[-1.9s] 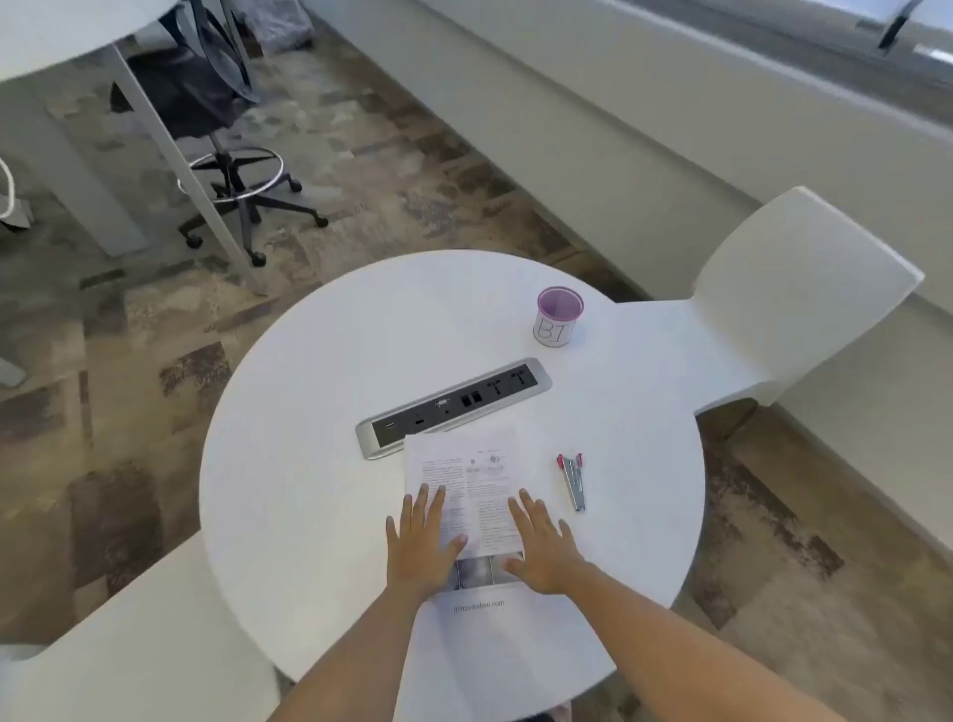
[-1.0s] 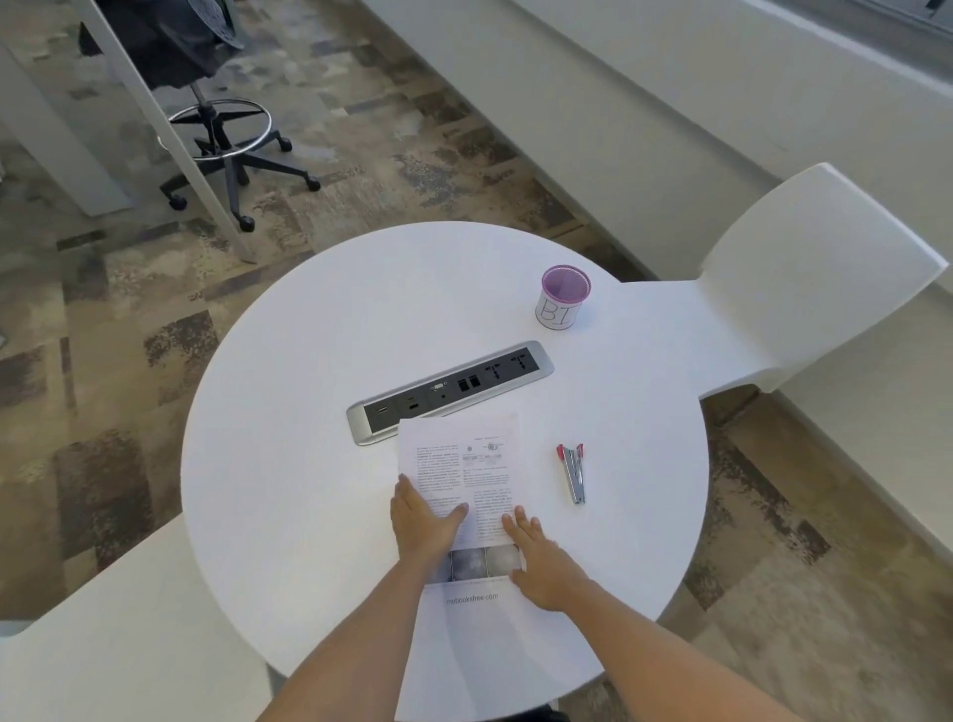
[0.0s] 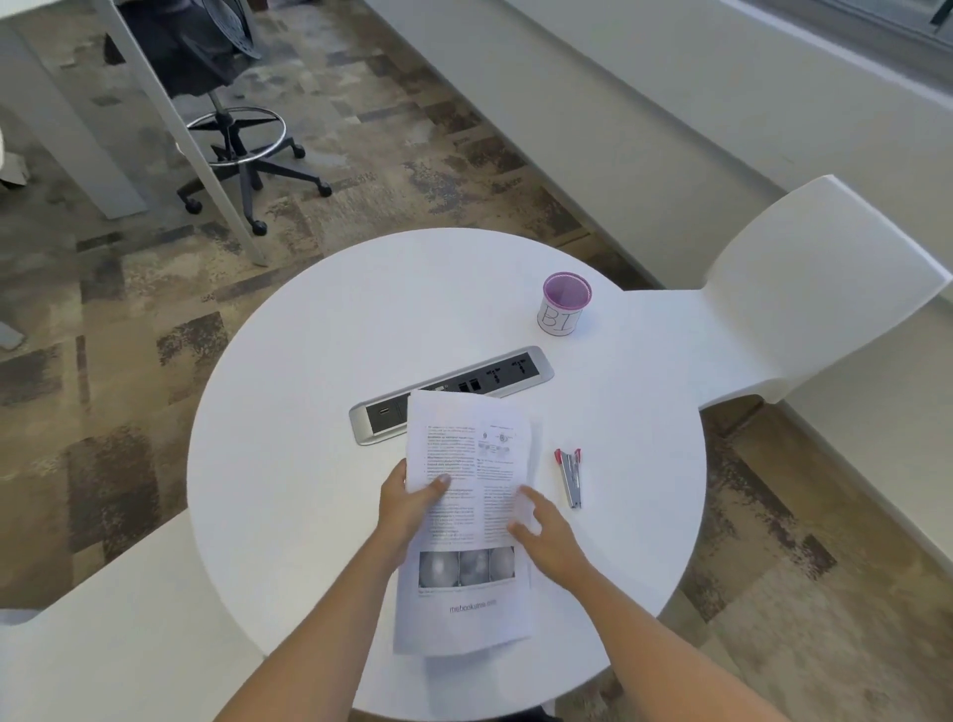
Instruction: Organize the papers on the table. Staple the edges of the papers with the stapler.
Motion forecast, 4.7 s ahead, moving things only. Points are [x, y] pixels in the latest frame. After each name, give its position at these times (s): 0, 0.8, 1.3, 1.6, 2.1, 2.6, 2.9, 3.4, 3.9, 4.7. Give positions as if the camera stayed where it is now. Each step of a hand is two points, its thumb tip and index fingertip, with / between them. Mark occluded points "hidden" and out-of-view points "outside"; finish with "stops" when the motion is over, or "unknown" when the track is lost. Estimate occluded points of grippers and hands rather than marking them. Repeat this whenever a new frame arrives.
stack of printed papers: [465, 518] [504, 481] [492, 462] [465, 474] [436, 523] [460, 543] [460, 575] stops
silver and pink stapler: [570, 478] [570, 478] [570, 478] [570, 478] [570, 478] [570, 478] [570, 478] [566, 473] [573, 478] [577, 546]
left hand: [450, 479]/[435, 466] [500, 430]/[476, 392] [449, 399]/[467, 396] [427, 392]/[442, 404] [466, 429]/[455, 423] [483, 559]/[467, 502] [482, 570]/[463, 505] [478, 576]/[465, 507] [501, 552]/[470, 489] [528, 597]/[507, 509]
right hand: [508, 521]/[524, 487] [503, 443]/[490, 437] [461, 489]/[461, 445] [493, 480]/[488, 440] [532, 474]/[536, 477] [546, 514]/[549, 505] [588, 494]/[553, 468] [586, 497]/[569, 494] [572, 487]/[574, 484] [567, 541]/[564, 551]

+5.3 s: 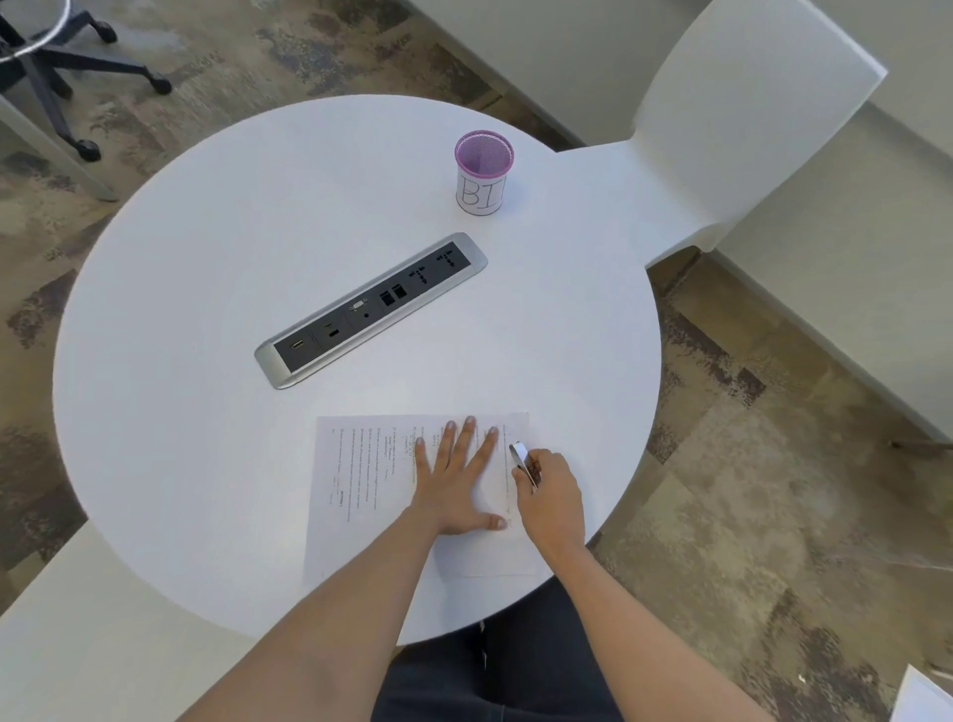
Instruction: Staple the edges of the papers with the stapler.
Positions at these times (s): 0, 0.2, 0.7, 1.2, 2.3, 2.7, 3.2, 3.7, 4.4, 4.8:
silver and pink stapler: [524, 467] [527, 464] [524, 452] [522, 451] [520, 449] [520, 439] [524, 456] [520, 444] [514, 443] [529, 431]
left hand: [509, 525]/[492, 430] [515, 513]/[495, 424] [514, 522]/[497, 416] stops
right hand: [520, 470]/[523, 463] [524, 469]/[523, 447] [522, 452]/[523, 444] [522, 438]/[525, 432] [516, 448]/[517, 436] [522, 441]/[519, 424] [517, 455]/[518, 441] [522, 430]/[524, 435] [508, 444]/[512, 443] [522, 429]/[530, 424]

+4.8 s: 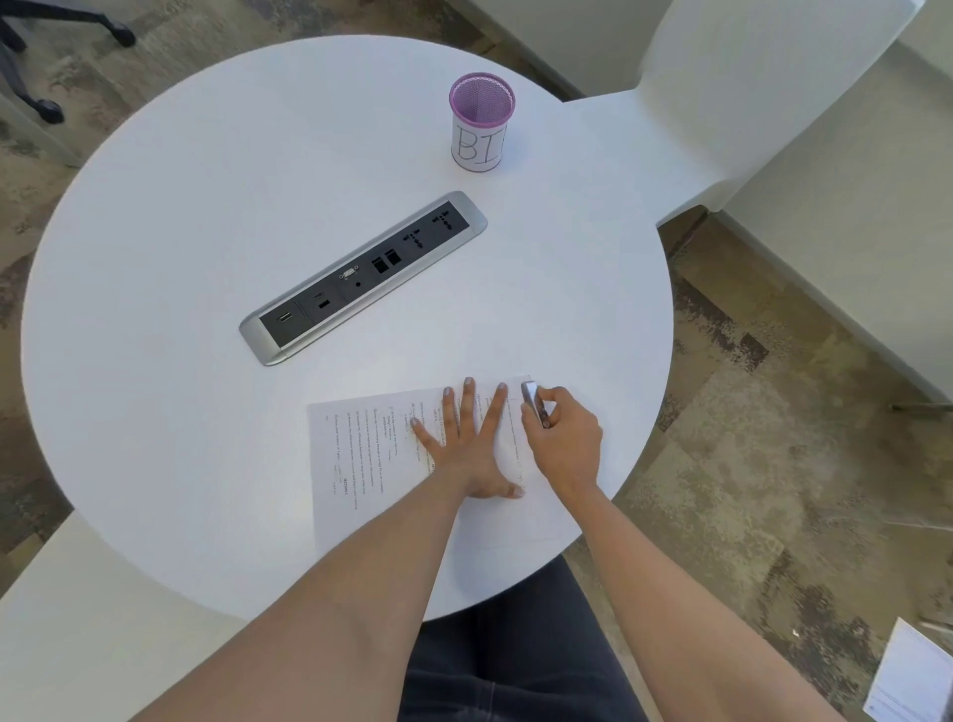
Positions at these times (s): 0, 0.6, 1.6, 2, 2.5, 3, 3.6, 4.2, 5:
silver and pink stapler: [536, 405] [523, 416] [523, 404] [528, 422] [525, 410] [541, 403] [532, 417] [528, 410] [490, 416]
left hand: [522, 498]/[499, 384] [524, 497]/[498, 383] [524, 495]/[495, 381] [525, 495]/[496, 383] [524, 496]/[497, 383] [524, 498]/[497, 383] [523, 497]/[497, 383] [523, 496]/[497, 381] [517, 475]/[499, 379]
right hand: [529, 403]/[537, 397] [518, 414]/[523, 418] [519, 399]/[522, 400] [525, 419]/[526, 414] [523, 410]/[524, 404] [533, 405]/[541, 394] [529, 419]/[530, 402] [524, 410]/[526, 398] [489, 419]/[485, 399]

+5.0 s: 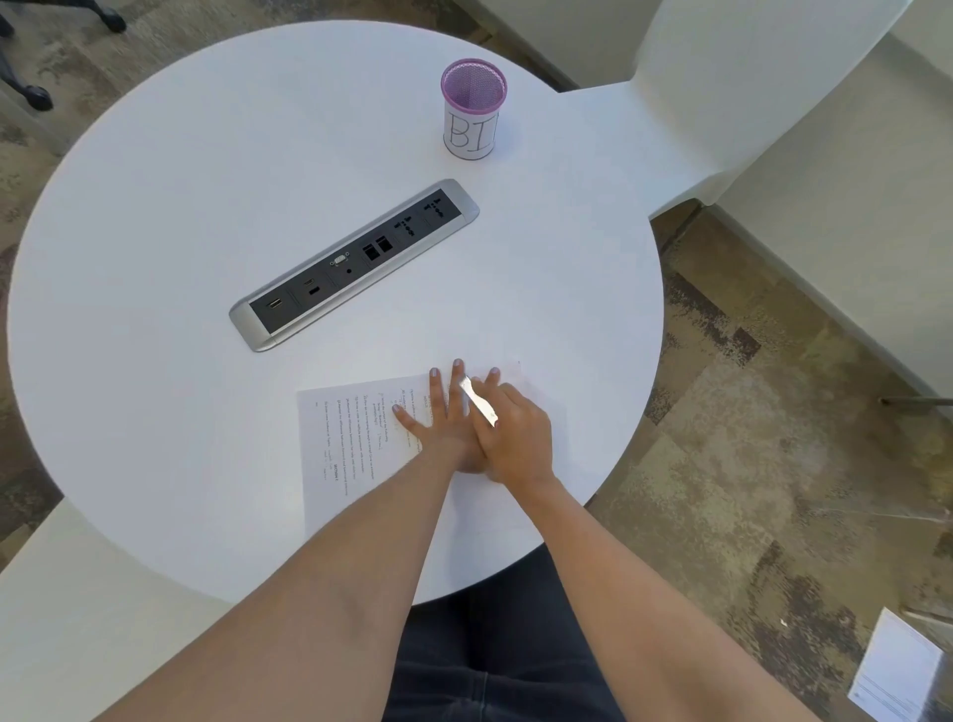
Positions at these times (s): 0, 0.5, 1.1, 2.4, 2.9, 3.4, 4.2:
silver and pink stapler: [479, 402] [518, 409] [529, 403] [515, 406] [526, 390] [516, 404] [518, 404]
left hand: [507, 462]/[489, 366] [513, 480]/[489, 370] stops
right hand: [478, 405]/[475, 386] [515, 412]/[518, 399] [525, 391]/[529, 399] [509, 406]/[519, 409] [516, 388]/[526, 396] [513, 405]/[521, 413] [511, 402]/[523, 407]

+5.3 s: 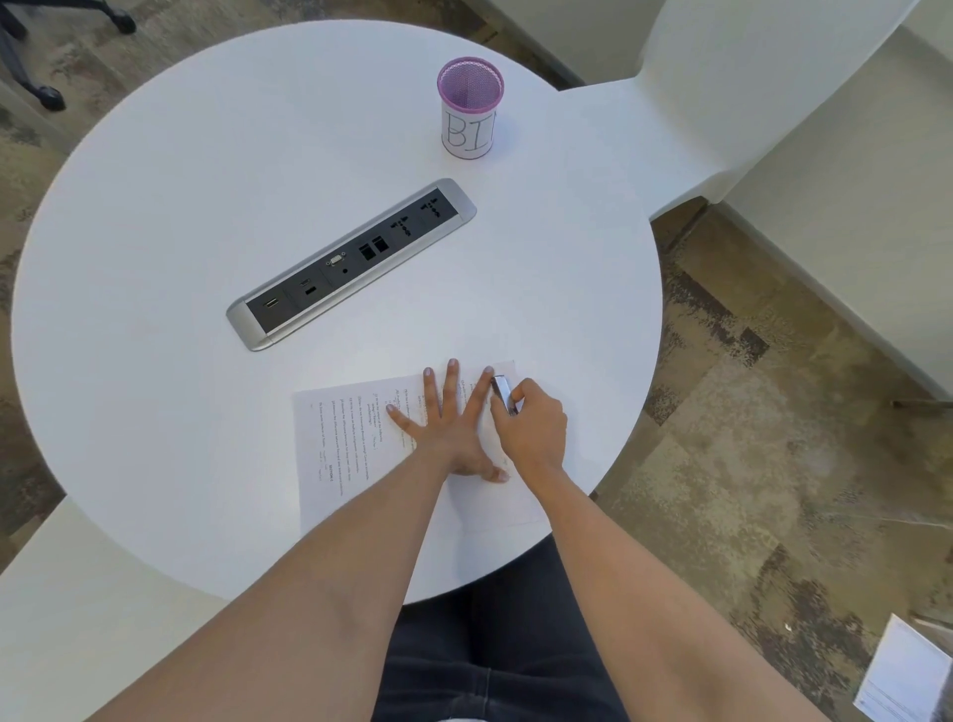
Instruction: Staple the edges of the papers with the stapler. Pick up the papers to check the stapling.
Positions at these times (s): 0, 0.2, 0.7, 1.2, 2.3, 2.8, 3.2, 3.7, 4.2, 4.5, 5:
stack of printed papers: [414, 462] [414, 462] [414, 462] [416, 462] [462, 424] [505, 341] [531, 310] [572, 372] [604, 469] [588, 492] [513, 537]
silver and pink stapler: [505, 396] [524, 397] [548, 407] [562, 401] [560, 351] [659, 230] [776, 217] [665, 321] [696, 363] [693, 363] [628, 373]
left hand: [510, 483]/[485, 370] [509, 482]/[484, 369] [508, 476]/[483, 368] [497, 439]/[472, 362] [499, 345]/[486, 322] [497, 229]/[501, 264] [433, 187]/[451, 250] [491, 184]/[555, 239] [561, 226]/[619, 310] [569, 242]/[632, 325] [480, 283]/[520, 353]
right hand: [498, 394]/[513, 408] [518, 389]/[527, 406] [550, 398]/[551, 413] [564, 399]/[554, 405] [524, 371]/[545, 373] [604, 216]/[635, 193] [778, 152]/[853, 69] [627, 307]/[646, 235] [645, 338]/[694, 258] [642, 337]/[697, 251] [575, 344]/[586, 271]

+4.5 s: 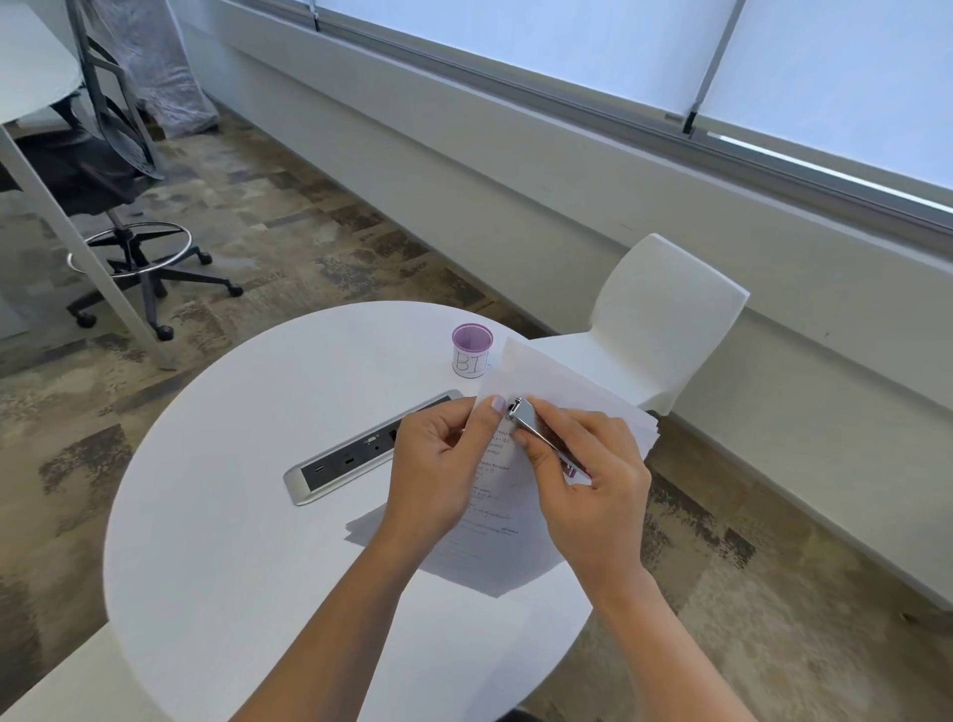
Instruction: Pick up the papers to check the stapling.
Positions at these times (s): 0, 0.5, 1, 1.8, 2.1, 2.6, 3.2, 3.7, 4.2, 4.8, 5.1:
stack of printed papers: [506, 476] [479, 505] [440, 547] [469, 482] [471, 491] [481, 517] [487, 492] [491, 487] [512, 452] [497, 441] [498, 446]
silver and pink stapler: [545, 436] [520, 438] [502, 463] [523, 447] [513, 443] [528, 466] [612, 420] [589, 451] [521, 525] [554, 517] [571, 514]
left hand: [494, 390]/[519, 419] [469, 399]/[484, 435] [470, 401]/[489, 423] [465, 396]/[474, 435] [470, 401]/[476, 443] [463, 413]/[448, 465] [475, 408]/[460, 455] [453, 400]/[413, 375] [461, 433]/[476, 443] [450, 468]/[456, 462] [453, 472]/[457, 464]
right hand: [528, 428]/[537, 397] [503, 429]/[502, 401] [507, 424]/[471, 425] [503, 441]/[510, 406] [518, 439]/[510, 410] [528, 456]/[501, 449] [558, 406]/[585, 401] [534, 439]/[555, 460] [543, 510]/[522, 508] [559, 451]/[555, 456] [568, 463]/[552, 483]

